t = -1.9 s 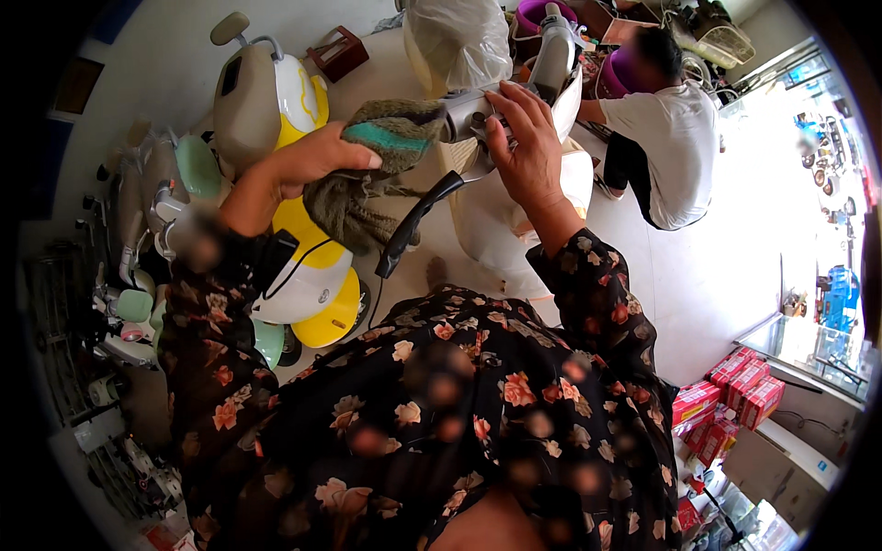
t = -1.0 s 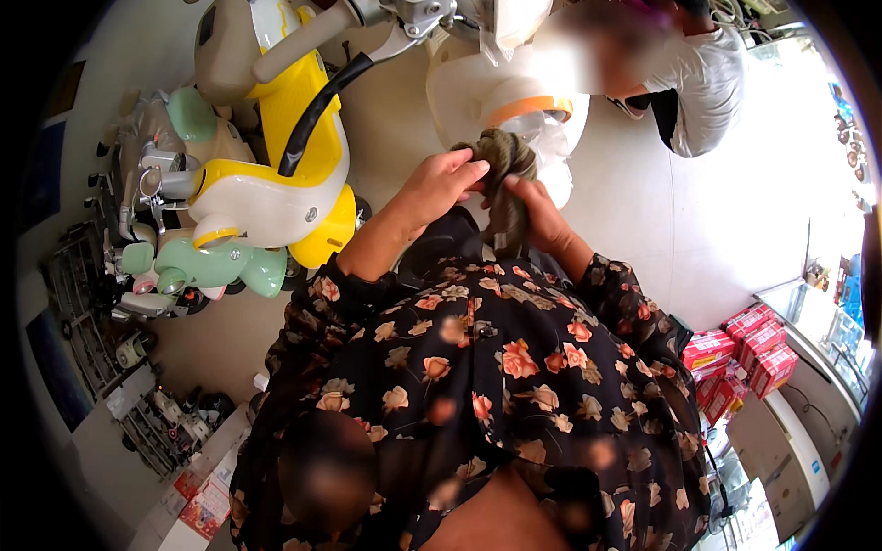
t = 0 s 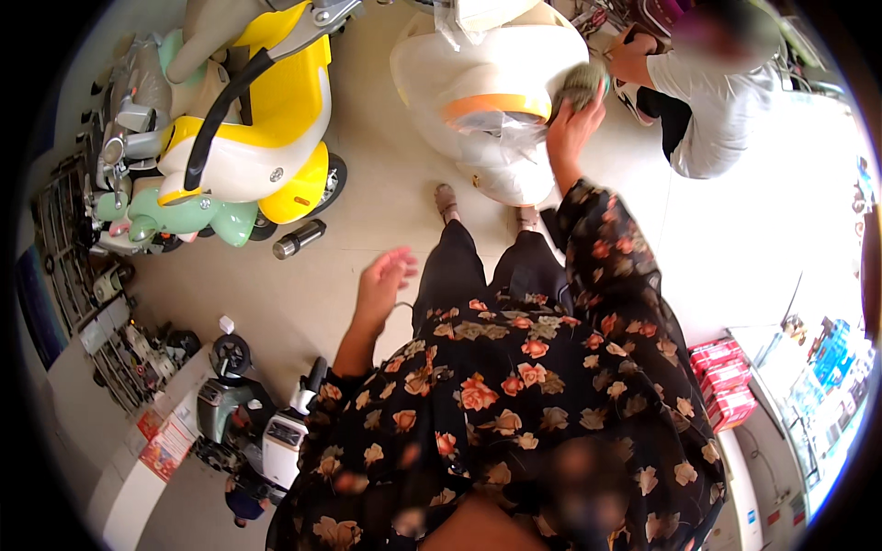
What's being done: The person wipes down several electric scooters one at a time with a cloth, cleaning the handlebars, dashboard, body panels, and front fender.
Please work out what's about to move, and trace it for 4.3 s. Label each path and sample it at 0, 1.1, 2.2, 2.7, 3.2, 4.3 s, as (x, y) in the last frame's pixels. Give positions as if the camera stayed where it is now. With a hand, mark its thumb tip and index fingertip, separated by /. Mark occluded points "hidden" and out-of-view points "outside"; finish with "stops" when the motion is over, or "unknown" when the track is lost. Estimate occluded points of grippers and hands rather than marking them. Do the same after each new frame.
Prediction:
olive green cleaning cloth: (580, 87) (487, 196) (527, 188) (476, 141) (479, 152) (507, 183)
left hand: (403, 262)/(410, 250) (431, 343)/(437, 328) (208, 115)/(196, 59) (276, 12)/outside (243, 26)/outside unknown
right hand: (564, 101)/(601, 83) (484, 198)/(477, 168) (546, 183)/(541, 177) (497, 146)/(507, 149) (465, 148)/(506, 166) (515, 183)/(537, 197)

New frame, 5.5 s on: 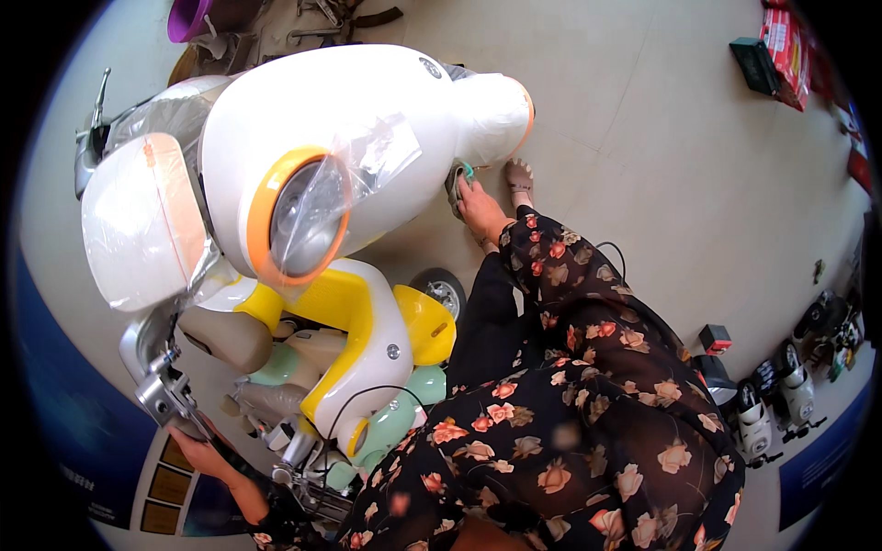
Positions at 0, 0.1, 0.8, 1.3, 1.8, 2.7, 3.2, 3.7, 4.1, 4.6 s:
olive green cleaning cloth: (458, 186) (447, 210) (524, 196) (455, 246) (451, 313) (447, 410) (407, 416) (358, 425) (327, 394) (331, 376)
left hand: (191, 413)/(164, 415) (192, 409)/(163, 414) (324, 381)/(313, 363) (495, 362)/(481, 344) (561, 314)/(542, 306) (448, 417)/(445, 395) (418, 425)/(415, 418) (361, 428)/(362, 426) (313, 376)/(303, 389) (321, 386)/(333, 383)
right hand: (459, 202)/(460, 176) (459, 220)/(448, 199) (520, 173)/(510, 186) (442, 227)/(444, 243) (458, 228)/(474, 230) (442, 411)/(430, 416) (383, 391)/(384, 403) (285, 329)/(295, 326) (220, 402)/(223, 390) (237, 398)/(236, 402)

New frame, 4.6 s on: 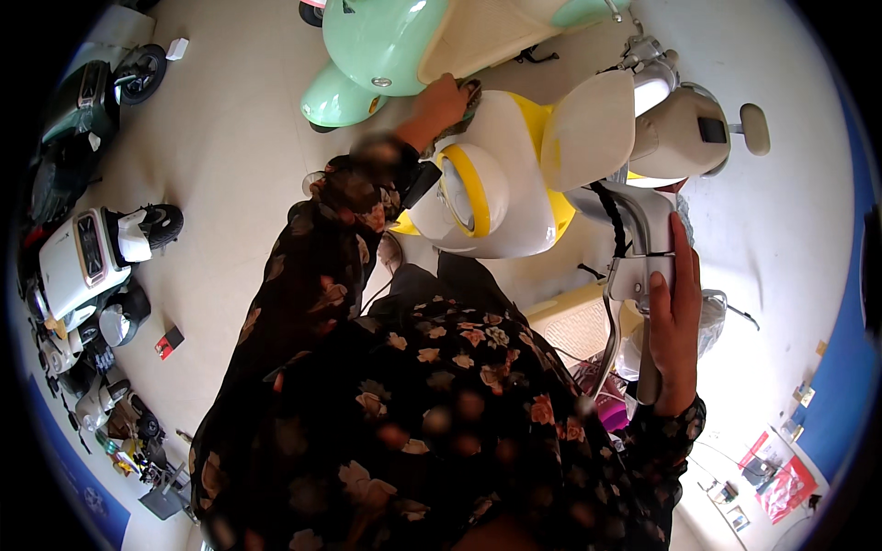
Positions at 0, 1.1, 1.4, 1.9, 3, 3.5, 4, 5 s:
olive green cleaning cloth: (462, 109) (607, 131) (582, 80) (605, 156) (623, 244) (644, 180) (681, 203) (609, 241)
left hand: (474, 82)/(454, 84) (611, 134)/(601, 89) (607, 64)/(592, 57) (608, 168)/(602, 113) (596, 241)/(647, 215) (625, 177)/(669, 163) (668, 192)/(675, 180) (629, 319)/(641, 320)
right hand: (658, 278)/(675, 218) (653, 278)/(675, 218) (652, 277)/(674, 218) (652, 275)/(675, 216) (713, 267)/(694, 217) (731, 274)/(705, 227) (745, 285)/(725, 237) (697, 322)/(671, 282)

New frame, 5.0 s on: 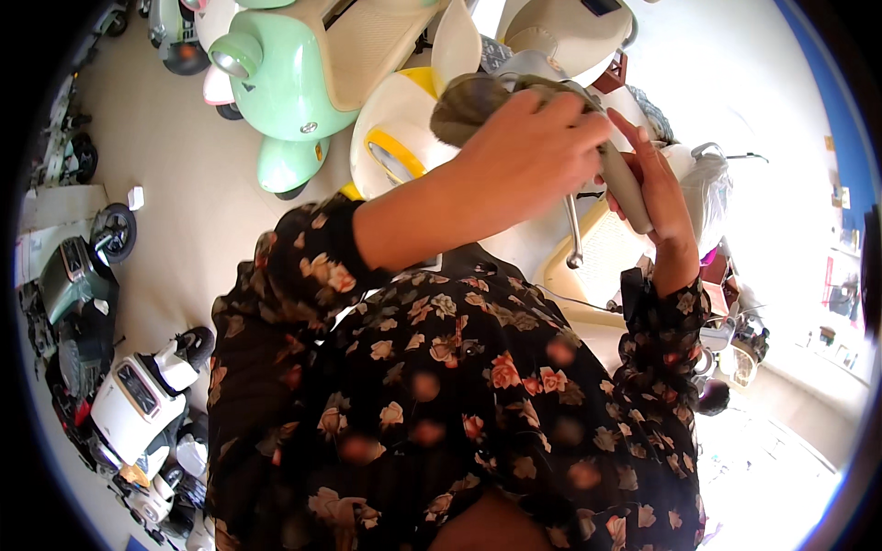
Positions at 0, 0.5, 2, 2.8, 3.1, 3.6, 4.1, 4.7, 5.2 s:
olive green cleaning cloth: (493, 105) (552, 177) (424, 128) (455, 144) (486, 163) (497, 155) (515, 157) (505, 189) (300, 130)
left hand: (564, 157)/(577, 151) (525, 191)/(550, 155) (372, 313)/(374, 299) (358, 314)/(361, 301) (357, 313)/(359, 301) (363, 299)/(367, 289) (379, 275)/(382, 265) (417, 241)/(419, 233) (298, 131)/(295, 124)
right hand: (643, 128)/(605, 119) (637, 124)/(603, 118) (427, 145)/(419, 111) (457, 171)/(448, 142) (480, 178)/(495, 148) (502, 135)/(514, 126) (510, 134)/(506, 136) (514, 187)/(507, 171) (466, 259)/(444, 221)

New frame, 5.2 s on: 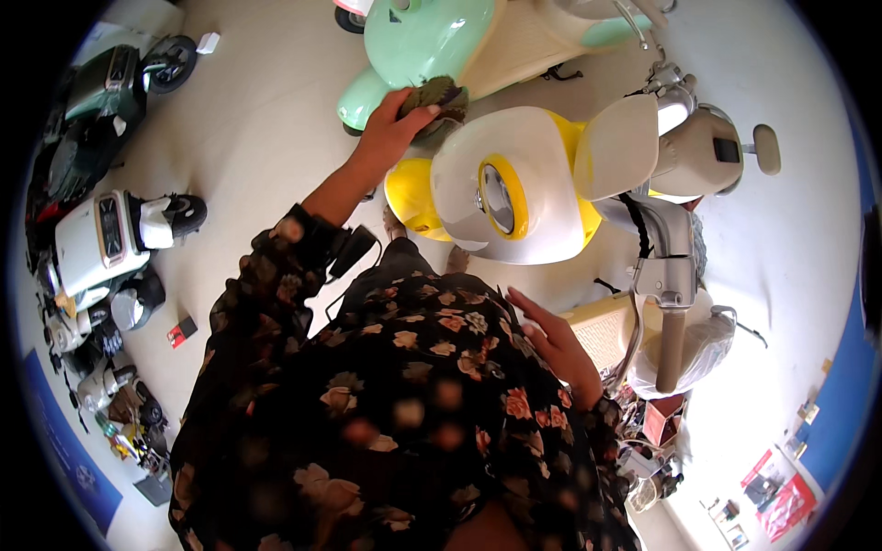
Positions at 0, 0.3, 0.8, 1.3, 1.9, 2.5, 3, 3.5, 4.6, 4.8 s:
olive green cleaning cloth: (436, 107) (555, 132) (473, 138) (504, 128) (484, 144) (444, 167) (459, 152) (466, 146) (438, 199) (439, 208)
left hand: (437, 110)/(431, 96) (548, 151)/(550, 116) (475, 126)/(477, 123) (505, 125)/(502, 117) (481, 147)/(473, 137) (444, 154)/(443, 165) (463, 140)/(465, 152) (475, 133)/(480, 143) (428, 179)/(441, 190) (428, 193)/(443, 202)
right hand: (519, 329)/(518, 283) (551, 389)/(539, 335) (728, 311)/(730, 290) (704, 280)/(702, 269) (717, 297)/(716, 292) (724, 318)/(726, 312) (728, 330)/(738, 325) (703, 369)/(749, 357) (719, 332)/(739, 325) (716, 329)/(742, 314)

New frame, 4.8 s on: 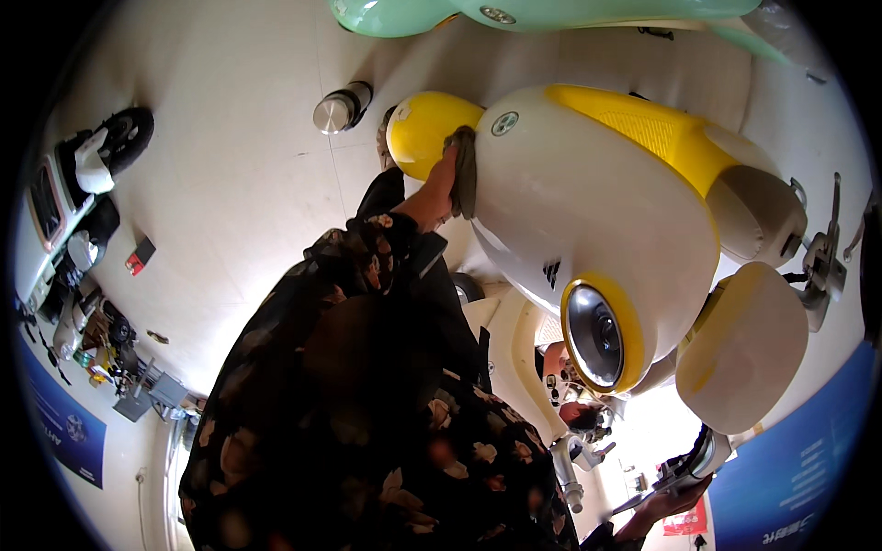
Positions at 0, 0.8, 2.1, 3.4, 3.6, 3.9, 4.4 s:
olive green cleaning cloth: (463, 169) (516, 152) (522, 199) (518, 231) (550, 257) (589, 280) (579, 292)
left hand: (452, 147)/(469, 158) (524, 177)/(502, 144) (533, 206)/(503, 168) (492, 223)/(509, 211) (533, 247)/(549, 238) (583, 288)/(602, 291) (563, 290)/(587, 295)
right hand: (688, 482)/(712, 471) (721, 470)/(729, 444) (723, 463)/(729, 434) (730, 462)/(732, 435) (727, 465)/(731, 436) (723, 465)/(730, 437) (717, 463)/(719, 439)

